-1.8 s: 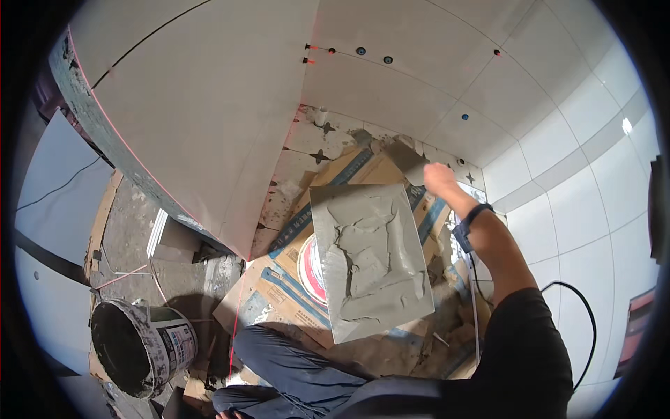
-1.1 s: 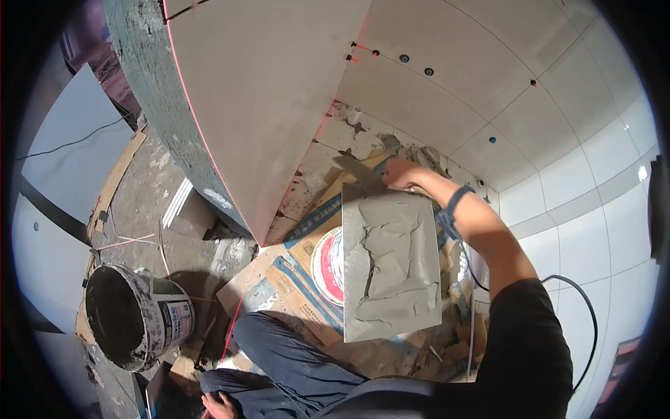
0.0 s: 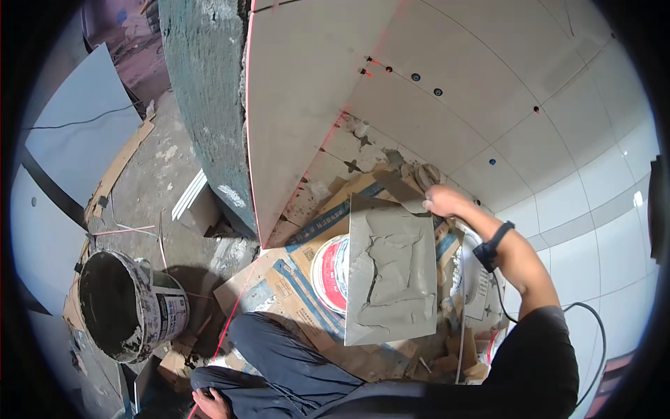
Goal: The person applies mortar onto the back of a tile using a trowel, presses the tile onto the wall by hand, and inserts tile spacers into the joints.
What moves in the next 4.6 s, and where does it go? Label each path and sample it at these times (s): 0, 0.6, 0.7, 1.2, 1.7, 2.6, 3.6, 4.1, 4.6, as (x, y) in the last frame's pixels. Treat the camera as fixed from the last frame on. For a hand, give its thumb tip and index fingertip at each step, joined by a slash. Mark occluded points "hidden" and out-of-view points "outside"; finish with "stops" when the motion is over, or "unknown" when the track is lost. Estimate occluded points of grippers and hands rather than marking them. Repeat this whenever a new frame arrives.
wooden-handled trowel: (410, 197) (385, 200) (375, 214) (440, 261) (408, 350) (410, 274) (422, 273) (433, 276) (436, 323)
left hand: (211, 390)/(196, 388) (211, 392)/(197, 390) (209, 390)/(196, 389) (212, 361)/(213, 370) (309, 343)/(306, 337) (211, 388)/(198, 385) stops
right hand: (427, 200)/(432, 200) (405, 195)/(406, 188) (398, 220)/(400, 213) (462, 273)/(466, 270) (420, 363)/(421, 366) (416, 297)/(421, 299) (442, 292)/(442, 286) (453, 284)/(457, 287) (449, 333)/(453, 329)

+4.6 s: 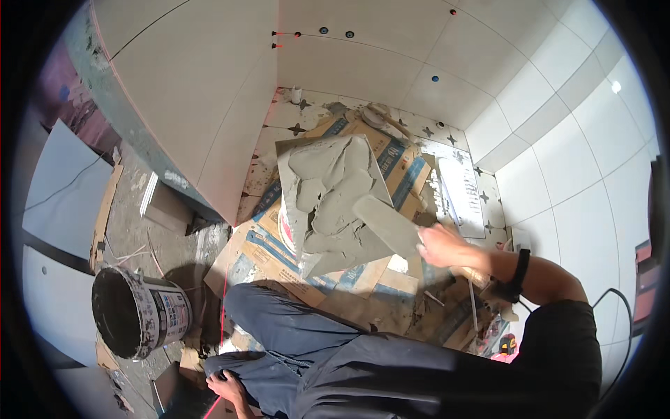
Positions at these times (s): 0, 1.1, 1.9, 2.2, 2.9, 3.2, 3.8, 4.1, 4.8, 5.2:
wooden-handled trowel: (402, 238) (133, 257) (123, 307) (104, 292) (414, 192) (372, 221) (416, 221) (423, 252) (415, 260) (364, 291)
left hand: (225, 372)/(213, 373) (228, 361)/(225, 363) (232, 362)/(226, 363) (229, 375)/(224, 377) (226, 372)/(214, 373) stops
right hand: (420, 244)/(426, 240) (156, 236)/(144, 231) (127, 283)/(127, 278) (121, 289)/(127, 286) (424, 235)/(431, 222) (398, 228)/(410, 221) (437, 225)/(446, 218) (446, 262)/(455, 256) (435, 272)/(439, 281) (387, 298)/(399, 301)

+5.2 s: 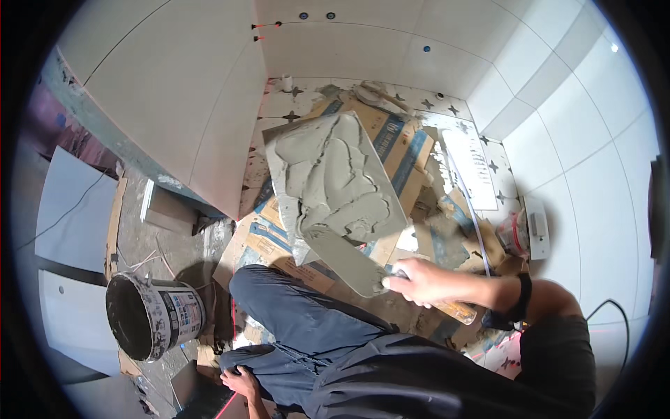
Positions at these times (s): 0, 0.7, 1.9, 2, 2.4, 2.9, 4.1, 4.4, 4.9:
wooden-handled trowel: (363, 275) (356, 277) (124, 305) (135, 310) (132, 324) (157, 264) (356, 161) (306, 160) (316, 163)
left hand: (239, 367)/(227, 370) (237, 369)/(225, 371) (240, 359)/(240, 363) (240, 353)/(237, 357) (240, 357)/(237, 361) (238, 369)/(227, 373) (245, 359)/(227, 363) stops
right hand: (388, 283)/(402, 285) (375, 299)/(387, 291) (133, 296)/(131, 290) (139, 305)/(138, 297) (134, 311)/(138, 303) (196, 281)/(190, 259) (367, 159)/(371, 173) (315, 165)/(325, 179) (331, 158)/(346, 169)

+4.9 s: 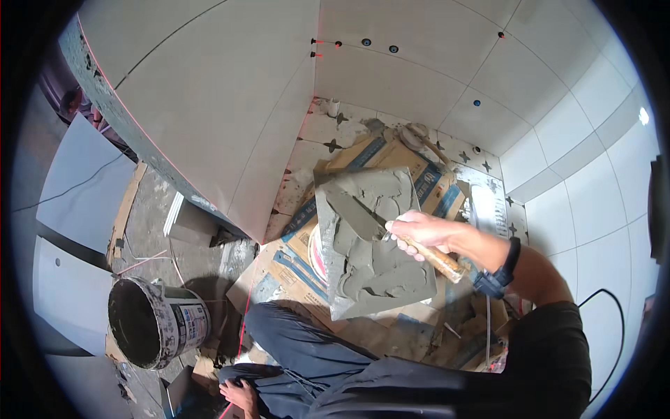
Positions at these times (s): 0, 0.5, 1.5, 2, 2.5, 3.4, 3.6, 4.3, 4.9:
wooden-handled trowel: (372, 227) (390, 220) (415, 290) (404, 315) (445, 205) (428, 227) (422, 211) (251, 295) (143, 308)
left hand: (243, 381)/(226, 380) (242, 383)/(228, 382) (240, 379)/(226, 379) (240, 378)/(225, 378) (242, 377)/(227, 376) (338, 319)/(332, 296) (289, 327)/(290, 318) (258, 418)/(253, 413) (234, 401)/(242, 403)
right hand: (388, 226)/(400, 240) (398, 228)/(418, 243) (448, 301)/(457, 285) (430, 314)/(440, 313) (459, 215)/(466, 206) (438, 232)/(442, 244) (429, 214)/(437, 227) (303, 301)/(308, 287) (193, 362)/(191, 356)

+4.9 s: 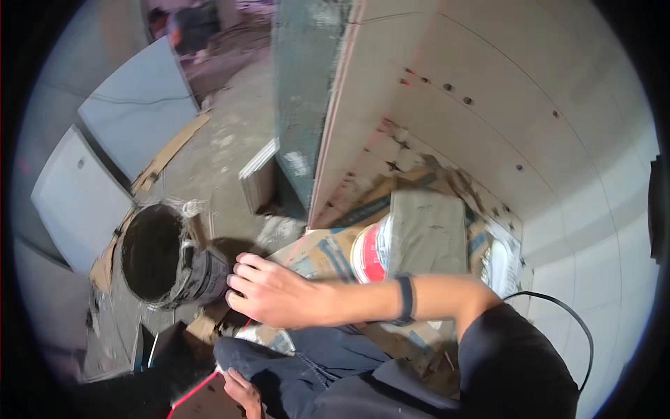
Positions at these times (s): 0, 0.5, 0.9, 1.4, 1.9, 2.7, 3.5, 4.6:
rectangular beige wall tile: (428, 237) (429, 254) (430, 254) (430, 259) (431, 227) (375, 287) (118, 402) (85, 389)
left hand: (233, 366)/(239, 371) (397, 236)/(386, 239) (403, 235)/(389, 233) (380, 236)/(380, 237) (420, 301)/(391, 215) (259, 386)/(230, 340) outside outside
right hand: (245, 304)/(245, 297) (473, 260)/(467, 264) (467, 261)/(466, 265) (481, 258)/(475, 261) (491, 206)/(477, 197) (479, 237)/(449, 223) outside/(232, 414) (96, 402)/(105, 391)

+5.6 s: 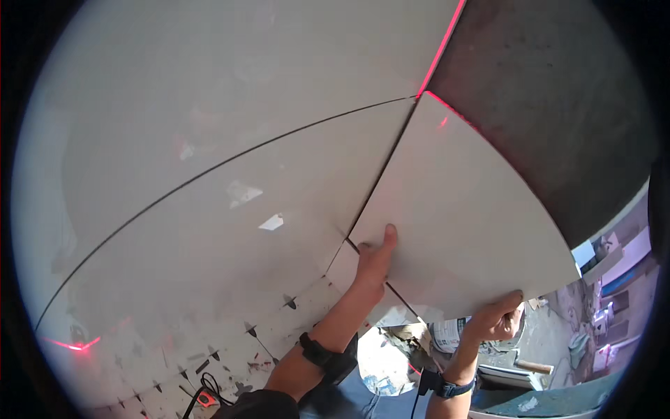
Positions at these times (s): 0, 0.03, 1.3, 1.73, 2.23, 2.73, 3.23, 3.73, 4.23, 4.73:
rectangular beige wall tile: (461, 218) (461, 217) (467, 226) (465, 233) (462, 228) (471, 250) (477, 241) (454, 223) (440, 224) (444, 222)
left hand: (393, 227)/(371, 247) (394, 226)/(370, 247) (430, 229)/(411, 184) (436, 234)/(416, 186) (430, 221)/(416, 185) (458, 160)/(444, 168) (473, 184)/(466, 195) (438, 224)/(418, 153) (378, 271)/(396, 233) (436, 293)/(470, 260)
right hand: (518, 294)/(504, 289) (519, 294)/(505, 289) (514, 296)/(503, 286) (501, 299)/(498, 282) (453, 326)/(453, 332) (432, 345)/(433, 353) (446, 344)/(451, 357) (465, 243)/(474, 274) (479, 227)/(478, 254) (506, 246)/(499, 271)

